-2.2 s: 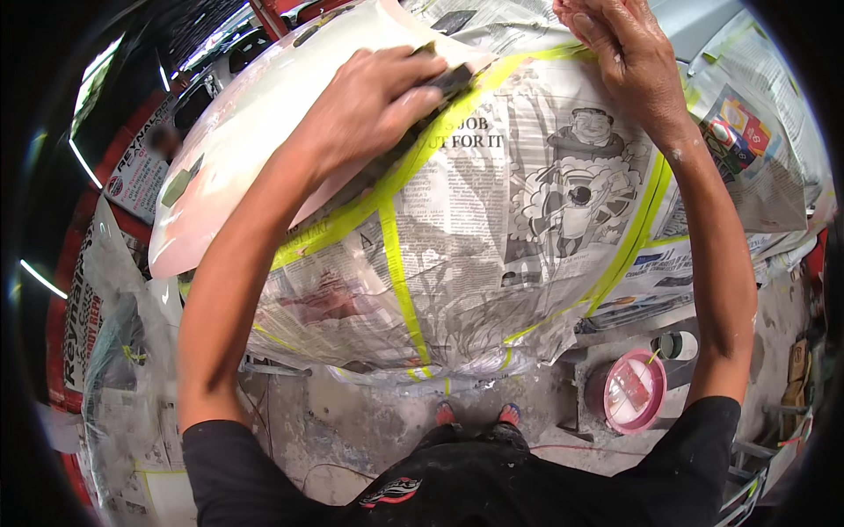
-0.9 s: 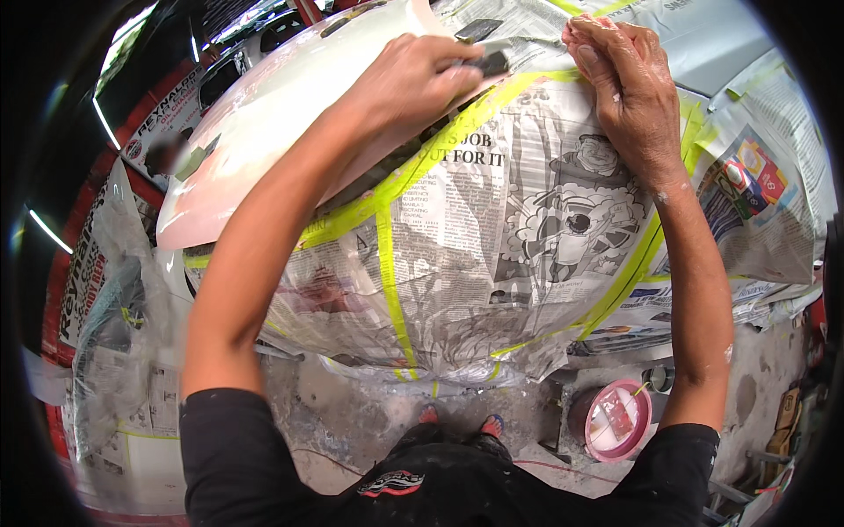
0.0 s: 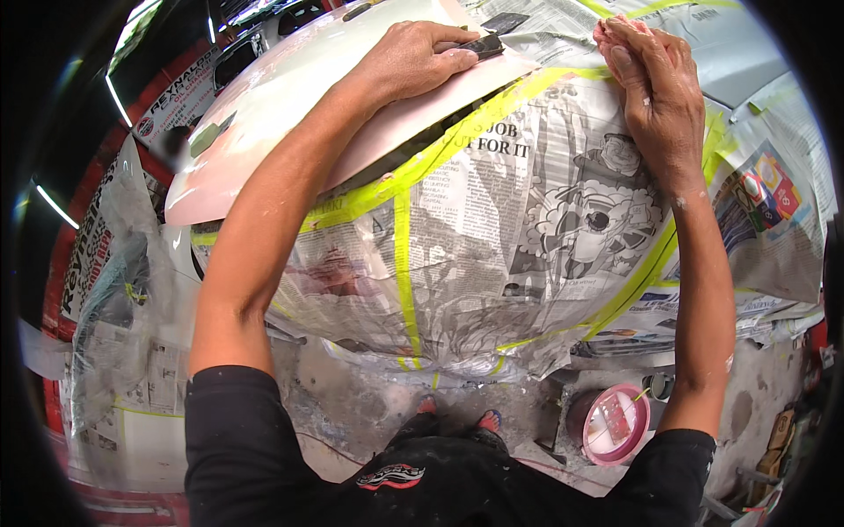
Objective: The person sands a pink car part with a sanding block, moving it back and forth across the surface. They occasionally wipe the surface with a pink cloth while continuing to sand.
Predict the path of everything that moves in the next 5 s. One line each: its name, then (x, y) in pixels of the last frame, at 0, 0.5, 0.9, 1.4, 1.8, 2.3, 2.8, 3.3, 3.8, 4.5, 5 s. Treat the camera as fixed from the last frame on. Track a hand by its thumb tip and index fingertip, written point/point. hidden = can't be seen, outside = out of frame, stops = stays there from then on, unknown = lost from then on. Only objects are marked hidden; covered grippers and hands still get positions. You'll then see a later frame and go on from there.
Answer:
sanding block wrapped in black sandpaper: (462, 50) (452, 87) (456, 85) (421, 102) (427, 114) (420, 114) (423, 113) (464, 64) (491, 79) (500, 58) (484, 85)
crumpled pink cloth: (617, 33) (625, 40) (619, 39) (627, 42) (626, 45) (623, 45) (619, 45) (615, 45) (629, 47) (622, 39) (630, 43)
left hand: (473, 67)/(473, 44) (448, 123)/(468, 83) (449, 133)/(477, 93) (416, 148)/(437, 113) (419, 168)/(449, 129) (415, 160)/(439, 120) (436, 134)/(452, 93) (474, 81)/(471, 54) (495, 87)/(500, 62) (507, 76)/(512, 51) (493, 94)/(496, 61)
right hand: (621, 54)/(616, 26) (631, 58)/(624, 30) (631, 57)/(624, 30) (646, 59)/(635, 30) (646, 61)/(636, 33) (627, 55)/(625, 41) (624, 53)/(625, 41) (621, 53)/(621, 37) (623, 65)/(619, 40) (619, 59)/(615, 32) (617, 57)/(613, 31)

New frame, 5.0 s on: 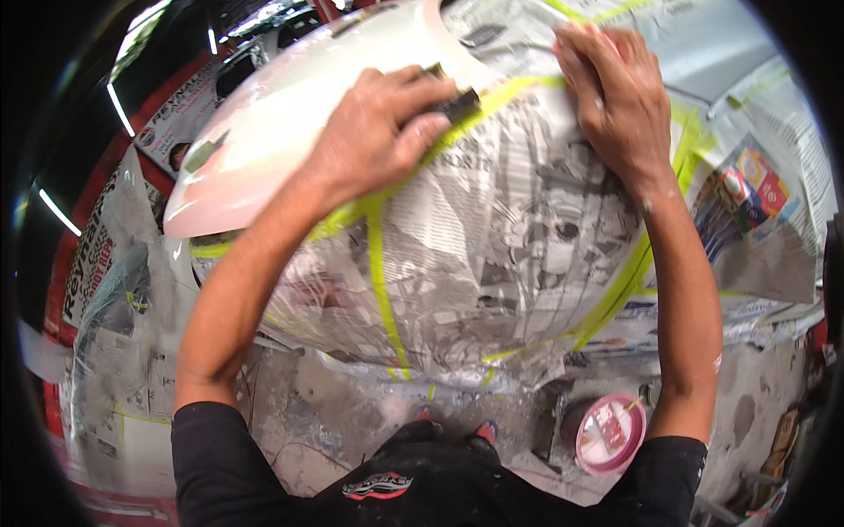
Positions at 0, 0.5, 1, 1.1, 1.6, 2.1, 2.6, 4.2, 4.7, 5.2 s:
sanding block wrapped in black sandpaper: (435, 103) (438, 70) (443, 76) (407, 111) (338, 166) (323, 165) (349, 137) (305, 204) (239, 182) (205, 181)
crumpled pink cloth: (580, 42) (570, 42) (560, 43) (576, 43) hidden hidden hidden hidden hidden hidden
left hand: (443, 112)/(448, 77) (443, 92)/(444, 67) (450, 99)/(456, 69) (415, 130)/(425, 94) (360, 185)/(373, 144) (339, 192)/(351, 155) (361, 170)/(374, 129) (318, 215)/(301, 184) (266, 196)/(250, 175) (232, 181)/(221, 166)

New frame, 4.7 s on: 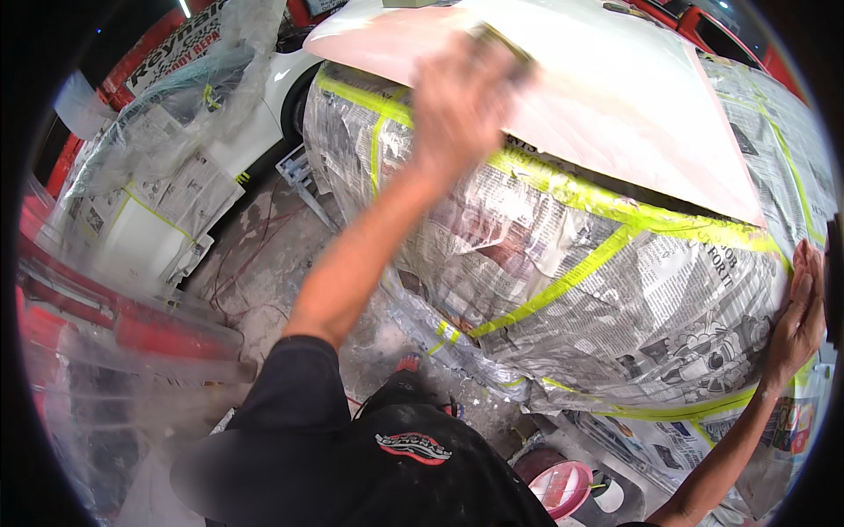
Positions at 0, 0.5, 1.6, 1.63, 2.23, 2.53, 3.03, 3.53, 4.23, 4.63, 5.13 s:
sanding block wrapped in black sandpaper: (493, 61) (438, 25) (489, 106) (502, 120) (447, 12) (522, 63) (642, 95) (669, 133) (702, 138) (714, 151) (712, 175)
crumpled pink cloth: hidden hidden hidden hidden hidden hidden (800, 246) (800, 250) (803, 244) (805, 245) (811, 265)
left hand: (511, 98)/(513, 65) (471, 50)/(468, 27) (477, 111)/(479, 74) (488, 117)/(494, 79) (461, 28)/(456, 9) (540, 96)/(547, 61) (637, 114)/(651, 88) (642, 165)/(675, 146) (693, 156)/(703, 140) (706, 165)/(713, 148) (705, 190)/(720, 165)

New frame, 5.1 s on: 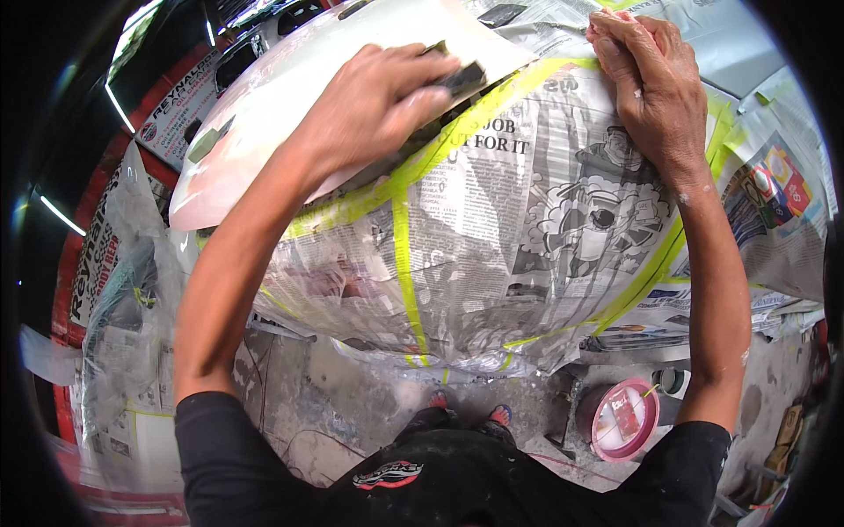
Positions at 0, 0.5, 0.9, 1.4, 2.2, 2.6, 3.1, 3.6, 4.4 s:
sanding block wrapped in black sandpaper: (438, 79) (447, 57) (414, 75) (418, 45) (185, 294) (193, 272) (207, 255) (312, 144) (279, 194)
crumpled pink cloth: (609, 26) (605, 21) (607, 21) (582, 17) (345, 105) (239, 152) (503, 41) (486, 35) hidden
left hand: (436, 100)/(442, 62) (445, 77)/(448, 47) (412, 97)/(423, 60) (425, 61)/(425, 40) (191, 312)/(180, 280) (195, 292)/(189, 256) (213, 276)/(203, 239) (324, 184)/(329, 146) (294, 219)/(304, 200)
right hand: (602, 40)/(598, 22) (604, 37)/(601, 21) (598, 43)/(589, 12) (593, 43)/(583, 13) (333, 114)/(343, 86) (240, 169)/(241, 150) (488, 41)/(501, 28) (478, 28)/(497, 21) (467, 28)/(467, 12)

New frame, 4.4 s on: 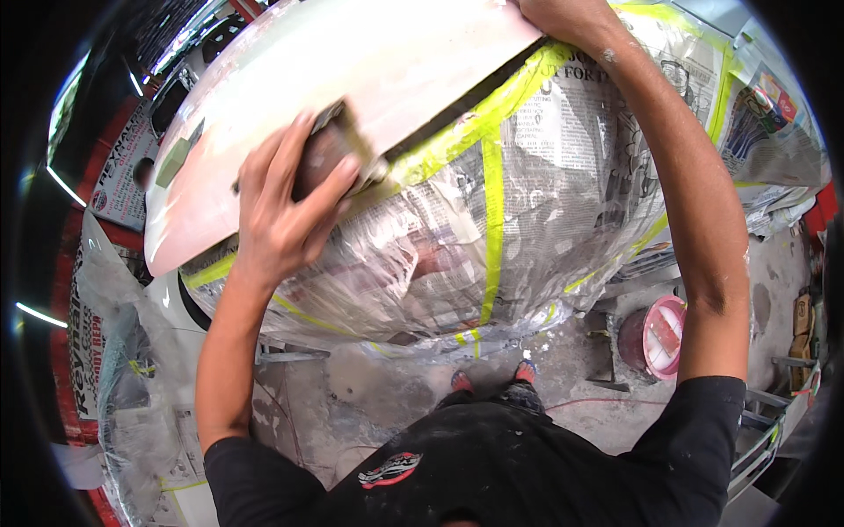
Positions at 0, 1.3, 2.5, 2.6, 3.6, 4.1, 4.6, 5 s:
sanding block wrapped in black sandpaper: (330, 153) (385, 69) (512, 17) outside (529, 19) outside (518, 1) (479, 8)
left hand: (349, 185)/(375, 149) (392, 88)/(413, 49) (521, 33)/(530, 4) (530, 17)/outside (541, 34)/(540, 6) (515, 3)/outside (528, 20)/outside (482, 15)/(472, 0)

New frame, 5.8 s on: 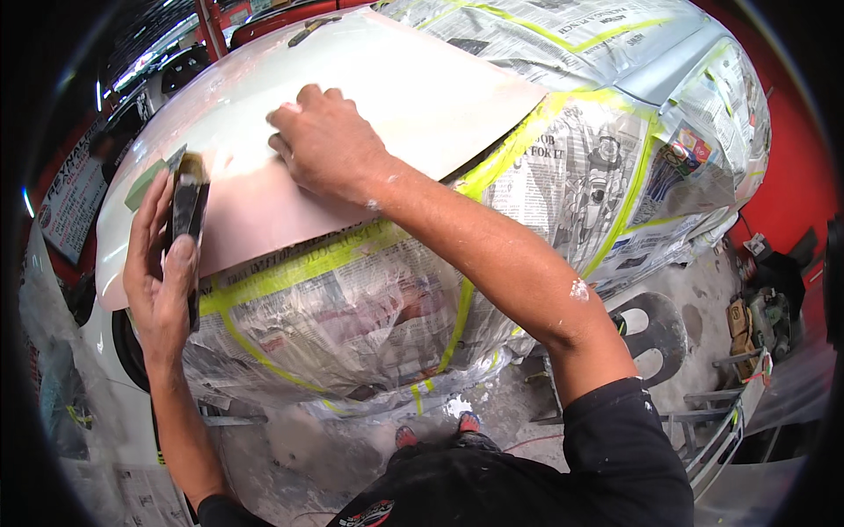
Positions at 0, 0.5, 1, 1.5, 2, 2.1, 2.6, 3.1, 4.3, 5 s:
sanding block wrapped in black sandpaper: (186, 227) (421, 200) (592, 321) (584, 300) (602, 272) (609, 259) (541, 260) (527, 149) (497, 98) (456, 122)
crumpled pink cloth: (301, 129) (316, 129) (316, 129) (316, 129) (316, 129) (316, 129) (316, 129) (316, 129) (317, 133) (305, 137)
left hand: (183, 235)/(161, 175) (434, 261)/(425, 186) (518, 163)/(468, 104) (497, 211)/(446, 129) (555, 212)/(506, 132) (561, 263)/(533, 186) (516, 322)/(493, 260) (410, 206)/(389, 127) (327, 142)/(333, 115) (320, 142)/(326, 115)
right hand: (281, 140)/(285, 118) (437, 236)/(442, 185) (615, 317)/(617, 290) (609, 294)/(606, 262) (628, 261)/(626, 221) (637, 247)/(632, 211) (492, 265)/(590, 213) (490, 162)/(533, 108) (465, 91)/(492, 75) (448, 128)/(467, 97)

